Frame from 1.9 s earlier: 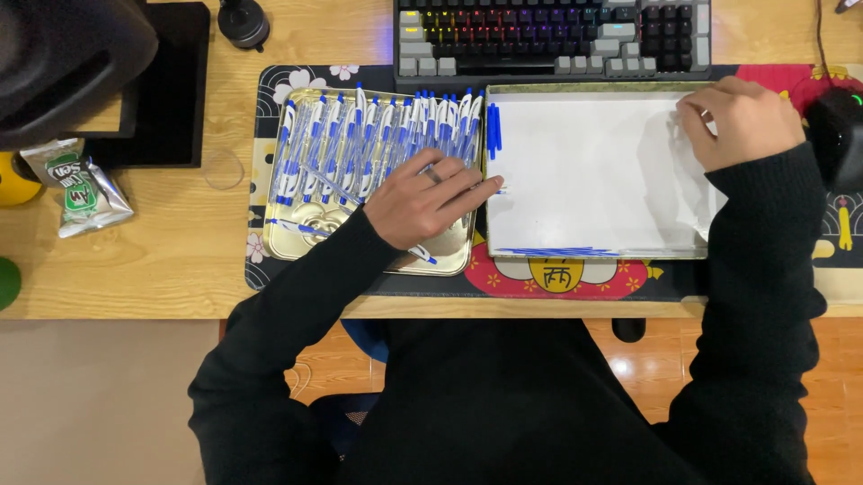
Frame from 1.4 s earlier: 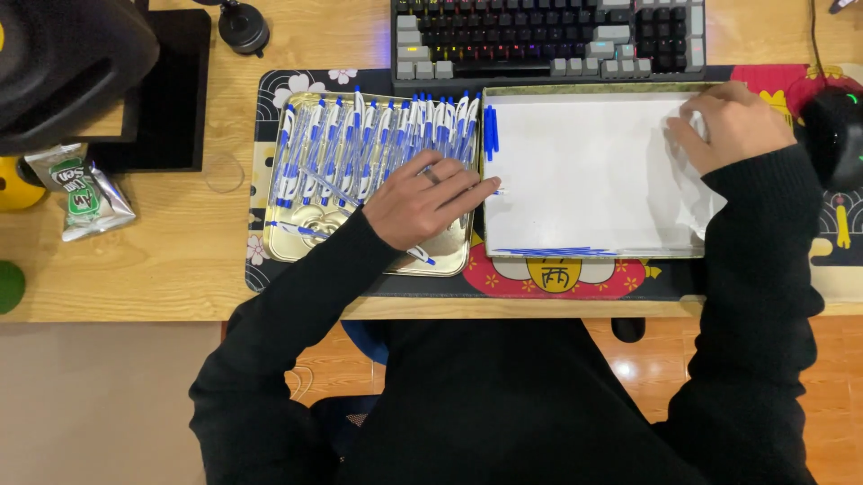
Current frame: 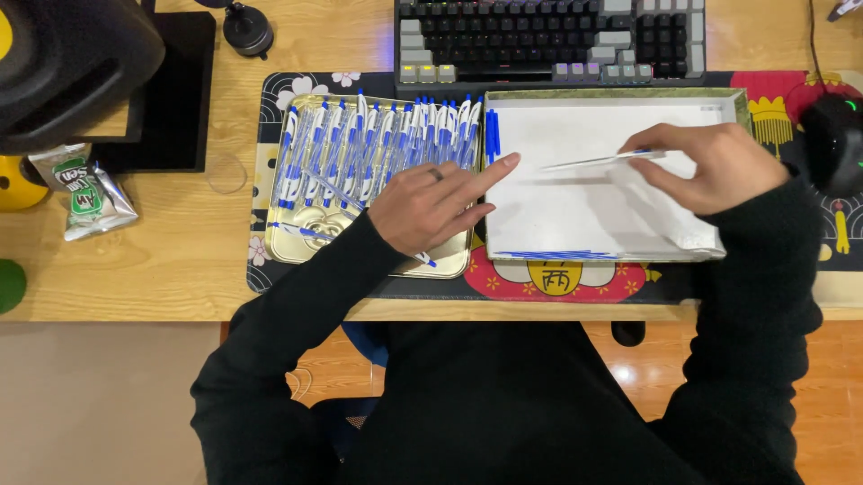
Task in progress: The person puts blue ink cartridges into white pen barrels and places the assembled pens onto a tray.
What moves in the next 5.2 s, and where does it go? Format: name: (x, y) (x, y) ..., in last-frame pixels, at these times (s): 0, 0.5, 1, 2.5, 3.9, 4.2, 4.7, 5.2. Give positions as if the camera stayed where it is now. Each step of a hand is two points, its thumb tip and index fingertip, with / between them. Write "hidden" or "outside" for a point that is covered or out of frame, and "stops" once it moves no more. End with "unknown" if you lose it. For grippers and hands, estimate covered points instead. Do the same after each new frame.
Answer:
white and clear pen barrel: (603, 160) (660, 184) (685, 239) (678, 249) (676, 247) (675, 247) (675, 248) hidden
left hand: (491, 202)/(505, 166) (481, 195)/(502, 165) (477, 194)/(500, 165) (476, 195)/(498, 165) (465, 189)/(493, 162) (465, 185)/(493, 162) (462, 186)/(489, 162) (426, 140)/(417, 141)
right hand: (635, 167)/(630, 146) (625, 188)/(620, 177) (648, 204)/(644, 206) (668, 241)/(645, 222) (678, 249)/(676, 240) (670, 256)/(668, 244) (668, 252)/(671, 249) (589, 181)/(603, 171)

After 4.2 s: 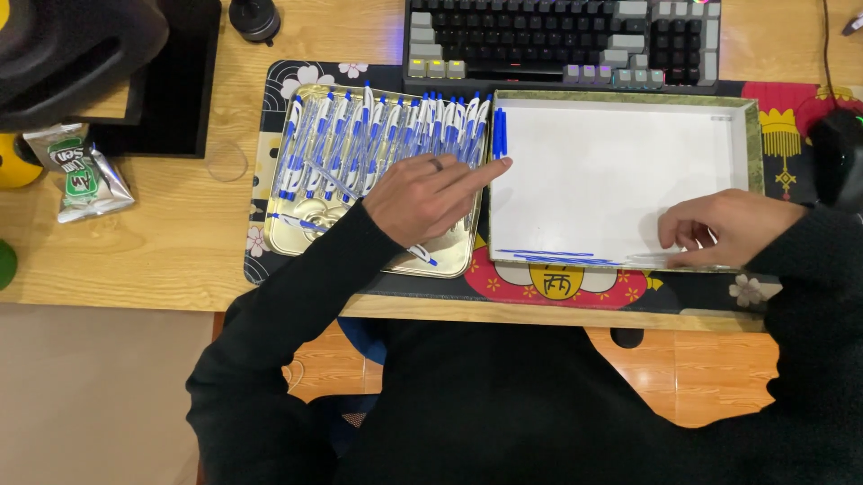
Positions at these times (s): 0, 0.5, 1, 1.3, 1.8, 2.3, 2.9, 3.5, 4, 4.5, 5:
white and clear pen barrel: hidden hidden hidden hidden (401, 139) (455, 146) (492, 160) (494, 164) (489, 165) (489, 164) (490, 172)
blue pen plunger: hidden hidden hidden hidden hidden (486, 104) (531, 133) (526, 127) (521, 129) (519, 129) (519, 138)
left hand: (472, 184)/(502, 162) (468, 184)/(498, 161) (434, 136)/(425, 136) (433, 137)/(410, 111) (410, 145)/(403, 117) (454, 151)/(461, 111) (488, 173)/(506, 152) (488, 177)/(512, 137) (483, 179)/(506, 138) (482, 177)/(503, 135) (484, 189)/(506, 140)
right hand: (673, 264)/(672, 252) (671, 261)/(674, 258) (597, 185)/(611, 176) (571, 174)/(584, 175) (561, 175)/(566, 178) (537, 190)/(535, 196) (504, 230)/(503, 228) (483, 235)/(488, 228) (494, 226)/(505, 227) stops

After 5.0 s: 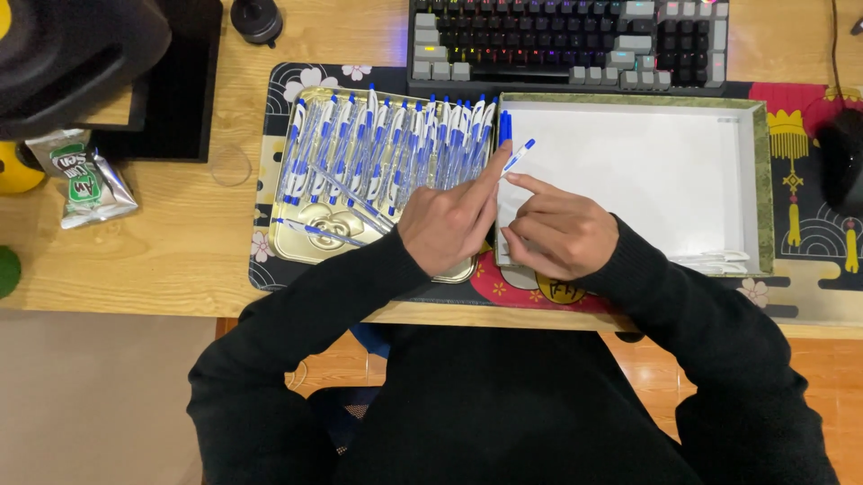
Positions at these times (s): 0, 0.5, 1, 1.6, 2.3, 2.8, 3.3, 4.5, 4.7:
white and clear pen barrel: (499, 178) (498, 172) (499, 173) (496, 169) (498, 204) (479, 165) (480, 164) (483, 154) (484, 153)
blue pen plunger: (529, 144) (522, 146) (525, 145) (514, 139) (590, 127) (657, 117) (619, 129) (596, 156) (594, 159)
blue ink cartridge: hidden hidden hidden hidden hidden (570, 131) (543, 130) (533, 160) (531, 162)
left hand: (492, 195)/(515, 146) (487, 193)/(507, 147) (488, 191)/(508, 148) (480, 192)/(499, 142) (489, 205)/(535, 179) (458, 182)/(483, 153) (459, 181)/(511, 160) (469, 167)/(500, 119) (471, 168)/(498, 122)
right hand: (507, 233)/(512, 237) (502, 235)/(508, 239) (504, 236)/(510, 239) (485, 234)/(493, 238) (540, 181)/(559, 211) (707, 92)/(660, 151) (650, 100)/(617, 169) (623, 125)/(601, 173) (622, 131)/(597, 174)

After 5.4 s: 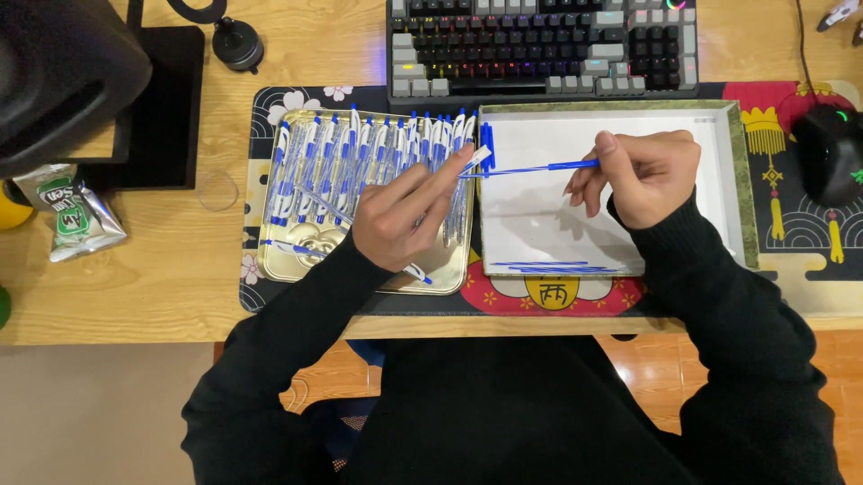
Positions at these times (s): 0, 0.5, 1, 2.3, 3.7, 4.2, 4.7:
white and clear pen barrel: (461, 168) (448, 171) (460, 181) (458, 191) stops
blue pen plunger: (574, 164) (565, 171) (560, 174) (494, 165) (491, 147) stops
blue ink cartridge: (514, 171) (505, 174) (502, 178) (507, 155) stops
left hand: (444, 180)/(469, 145) (445, 180)/(460, 157) (457, 187)/(483, 161) (450, 193)/(469, 166) stops
right hand: (602, 134)/(581, 179) (591, 141)/(575, 192) (583, 144)/(570, 194) (517, 188)/(508, 172) (516, 204)/(492, 161) (520, 205)/(494, 163) (517, 209)/(487, 168)

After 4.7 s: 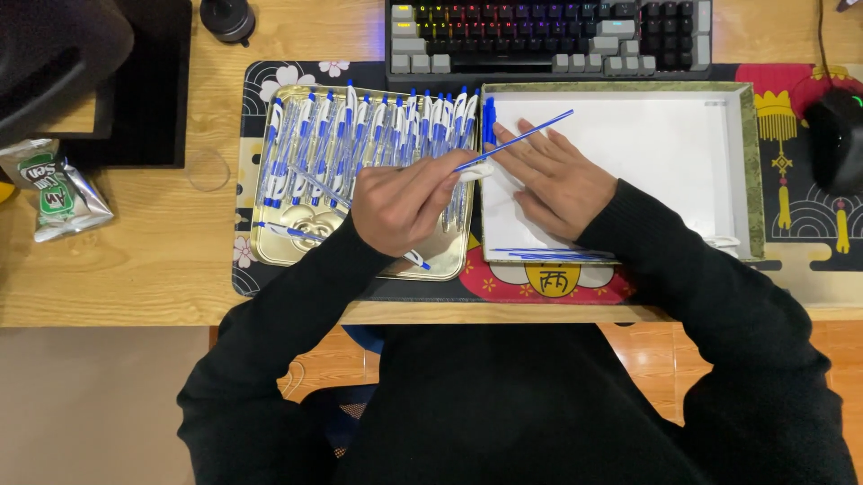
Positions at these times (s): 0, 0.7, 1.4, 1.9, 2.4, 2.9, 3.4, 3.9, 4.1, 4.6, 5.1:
blue ink cartridge: (515, 140) (525, 161) (525, 154) (527, 155) (527, 154) (523, 171) (535, 181) (529, 198) (532, 207) (532, 256) (531, 257)
left hand: (452, 175)/(476, 152) (462, 189)/(486, 168) (460, 184)/(488, 163) (460, 182)/(488, 161) (460, 181)/(487, 160) (470, 181)/(491, 160) (466, 180)/(489, 158) (475, 183)/(498, 155) stops
right hand: (521, 195)/(490, 151) (508, 183)/(484, 135) (491, 144)/(491, 117) (490, 143)/(489, 111) (495, 140)/(492, 109) (546, 173)/(527, 164) (550, 192)/(556, 177) (532, 203)/(510, 186) (536, 216)/(508, 202) (518, 254)/(505, 252) (509, 257)/(502, 253)

